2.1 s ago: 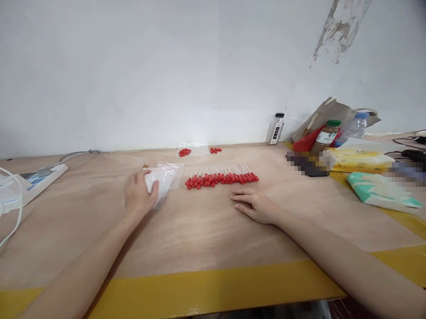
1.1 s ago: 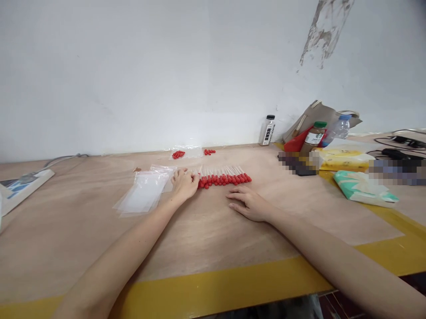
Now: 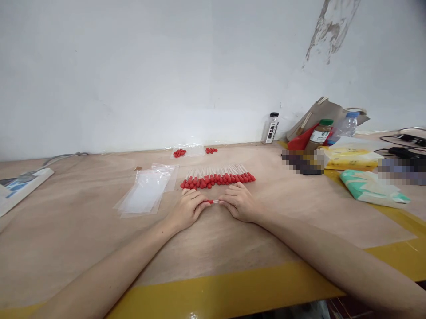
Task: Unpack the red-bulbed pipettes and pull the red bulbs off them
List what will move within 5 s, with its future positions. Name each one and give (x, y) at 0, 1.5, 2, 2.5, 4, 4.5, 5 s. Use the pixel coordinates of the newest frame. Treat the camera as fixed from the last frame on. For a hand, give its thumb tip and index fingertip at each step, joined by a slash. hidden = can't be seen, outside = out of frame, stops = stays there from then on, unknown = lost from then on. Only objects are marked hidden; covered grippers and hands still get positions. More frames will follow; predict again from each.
red rubber bulb: (210, 202) (173, 184) (176, 194) stops
red rubber bulb: hidden hidden (171, 182) (207, 197) (168, 188) (170, 189) (172, 190)
red rubber bulb: hidden hidden hidden hidden (186, 188) (185, 184) (184, 172)
left hand: (209, 203)/(209, 205) (181, 192)/(174, 191) (174, 181)/(172, 185) (208, 199)/(208, 197) (177, 186)/(172, 188) (195, 179)/(188, 182) (184, 172)/(182, 176)
right hand: (220, 202)/(220, 204) (211, 210)/(213, 195) (219, 204)/(221, 194) (221, 199)/(217, 190) (216, 209)/(217, 194) (220, 208)/(217, 192) (225, 194)/(223, 185)

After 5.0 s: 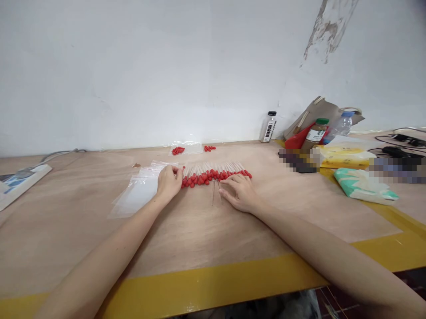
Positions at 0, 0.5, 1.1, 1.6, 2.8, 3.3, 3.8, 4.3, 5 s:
red rubber bulb: (182, 169) (208, 193) (210, 202) (190, 196) (169, 185) hidden hidden hidden hidden
red rubber bulb: hidden hidden hidden hidden (197, 180) (203, 191) (207, 193) (197, 194) (167, 184)
clear glass pipette tube: hidden hidden hidden hidden hidden (215, 191) (216, 194) (224, 192) (218, 190)
left hand: (182, 169)/(180, 173) (207, 195)/(206, 192) (209, 203)/(210, 204) (186, 196)/(192, 193) (207, 178)/(199, 179) (198, 193)/(200, 190) (208, 198)/(211, 192) (198, 196)/(197, 200) (178, 183)/(174, 181)
right hand: (221, 191)/(220, 182) (221, 196)/(217, 192) (222, 201)/(221, 202) (232, 191)/(230, 191) (229, 184)/(227, 185) (223, 196)/(218, 182) (222, 195)/(215, 193) (231, 192)/(226, 193) (219, 192)/(219, 190)

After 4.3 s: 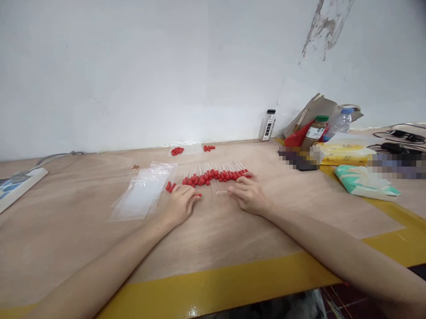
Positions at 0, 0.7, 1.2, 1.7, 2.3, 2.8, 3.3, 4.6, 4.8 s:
red rubber bulb: (198, 195) (167, 185) hidden hidden hidden hidden hidden hidden hidden
red rubber bulb: hidden (183, 186) (181, 184) (208, 195) (211, 202) (211, 204) (201, 199) hidden hidden
clear glass pipette tube: hidden hidden hidden (219, 195) (219, 201) (220, 204) (227, 197) (221, 192) hidden
left hand: (199, 196)/(198, 201) (178, 184)/(174, 182) (182, 175)/(179, 181) (206, 198)/(203, 197) (211, 204)/(210, 204) (210, 205)/(210, 208) (203, 202)/(204, 205) (183, 188)/(179, 186) (182, 186)/(180, 186)
right hand: (232, 191)/(228, 193) (220, 192)/(220, 190) (224, 188)/(223, 184) (222, 197)/(216, 187) (222, 201)/(220, 201) (224, 203)/(222, 204) (230, 195)/(228, 197) (224, 192)/(221, 188) (221, 191)/(220, 187)

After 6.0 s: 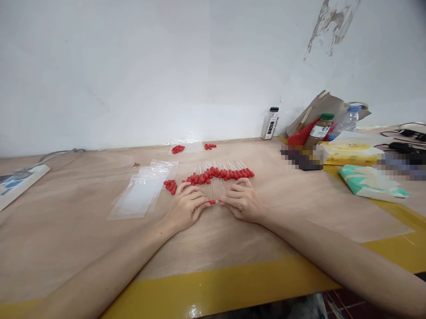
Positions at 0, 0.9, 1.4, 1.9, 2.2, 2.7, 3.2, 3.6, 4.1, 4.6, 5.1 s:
red rubber bulb: (212, 202) (172, 177) hidden hidden hidden hidden hidden hidden hidden hidden hidden
clear glass pipette tube: (220, 202) (224, 182) (222, 191) hidden hidden hidden hidden hidden hidden hidden hidden
red rubber bulb: hidden hidden (181, 186) (187, 174) (188, 174) (203, 200) (202, 204) (169, 176) (165, 184) hidden hidden
clear glass pipette tube: hidden hidden hidden hidden (201, 164) (215, 200) (215, 204) (225, 182) (222, 191) hidden hidden
left hand: (210, 203)/(210, 203) (171, 178)/(172, 171) (191, 186)/(186, 181) (191, 173)/(188, 177) (186, 180)/(184, 180) (205, 204)/(208, 197) (200, 205)/(201, 208) (170, 178)/(171, 171) (177, 183)/(173, 186) (204, 182)/(196, 180) (194, 183)/(193, 183)
right hand: (222, 202)/(221, 202) (230, 184)/(224, 182) (217, 198)/(219, 189) (221, 187)/(222, 184) (223, 186)/(226, 169) (218, 201)/(215, 199) (225, 202)/(223, 203) (229, 183)/(228, 183) (217, 200)/(218, 188) (216, 202)/(218, 191) (221, 189)/(223, 169)

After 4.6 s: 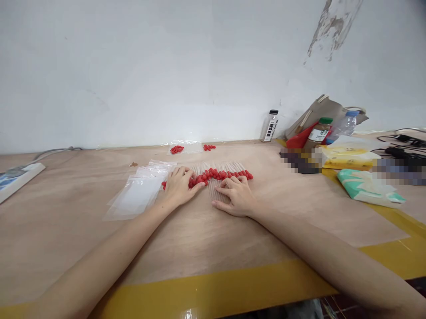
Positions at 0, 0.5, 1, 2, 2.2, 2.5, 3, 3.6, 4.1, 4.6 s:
red rubber bulb: (191, 182) (186, 182) (200, 199) (179, 193) (165, 176) (163, 181) hidden hidden hidden hidden
clear glass pipette tube: hidden (194, 172) (212, 198) (224, 188) (223, 184) (220, 192) hidden hidden hidden hidden
red rubber bulb: hidden hidden hidden hidden hidden hidden (181, 182) (183, 173) (205, 191) (204, 199)
left hand: (203, 183)/(194, 181) (193, 184)/(191, 184) (204, 203)/(204, 196) (179, 195)/(183, 192) (166, 180)/(169, 173) (170, 180)/(168, 179) (191, 181)/(183, 183) (184, 173)/(182, 179) (204, 193)/(202, 190) (204, 201)/(200, 204)
right hand: (214, 204)/(216, 192) (219, 190)/(222, 171) (217, 198)/(214, 196) (231, 189)/(229, 190) (227, 185)/(223, 183) (220, 189)/(218, 188) (211, 201)/(214, 188) (215, 193)/(213, 180) (221, 191)/(217, 187) (221, 199)/(219, 199)

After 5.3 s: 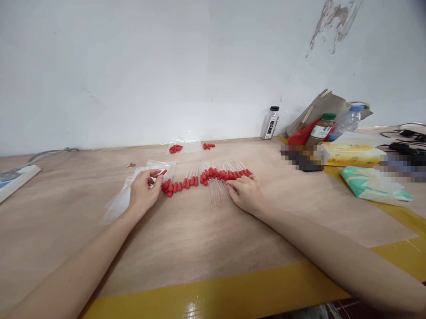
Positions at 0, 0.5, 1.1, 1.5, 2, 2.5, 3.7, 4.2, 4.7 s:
red rubber bulb: (163, 173) (162, 182) hidden hidden hidden hidden hidden hidden hidden
red rubber bulb: hidden hidden (201, 176) (195, 168) (203, 194) (205, 200) (166, 183) hidden hidden
clear glass pipette tube: hidden hidden hidden (201, 160) (215, 192) (215, 200) (223, 191) (223, 191) hidden
red-bulbed glass pipette: hidden hidden hidden hidden hidden hidden hidden (181, 177) (202, 183)
left hand: (162, 176)/(161, 172) (168, 179)/(166, 178) (212, 174)/(203, 175) (194, 169)/(191, 175) (198, 198)/(199, 196) (206, 202)/(205, 201) (178, 179)/(175, 178) (187, 177)/(182, 181) (194, 186)/(193, 187)
right hand: (230, 186)/(226, 186) (222, 194)/(221, 190) (228, 187)/(224, 187) (227, 185)/(225, 184) (221, 197)/(217, 187) (218, 200)/(215, 200) (219, 203)/(219, 187) (220, 199)/(221, 182) (225, 191)/(227, 170)

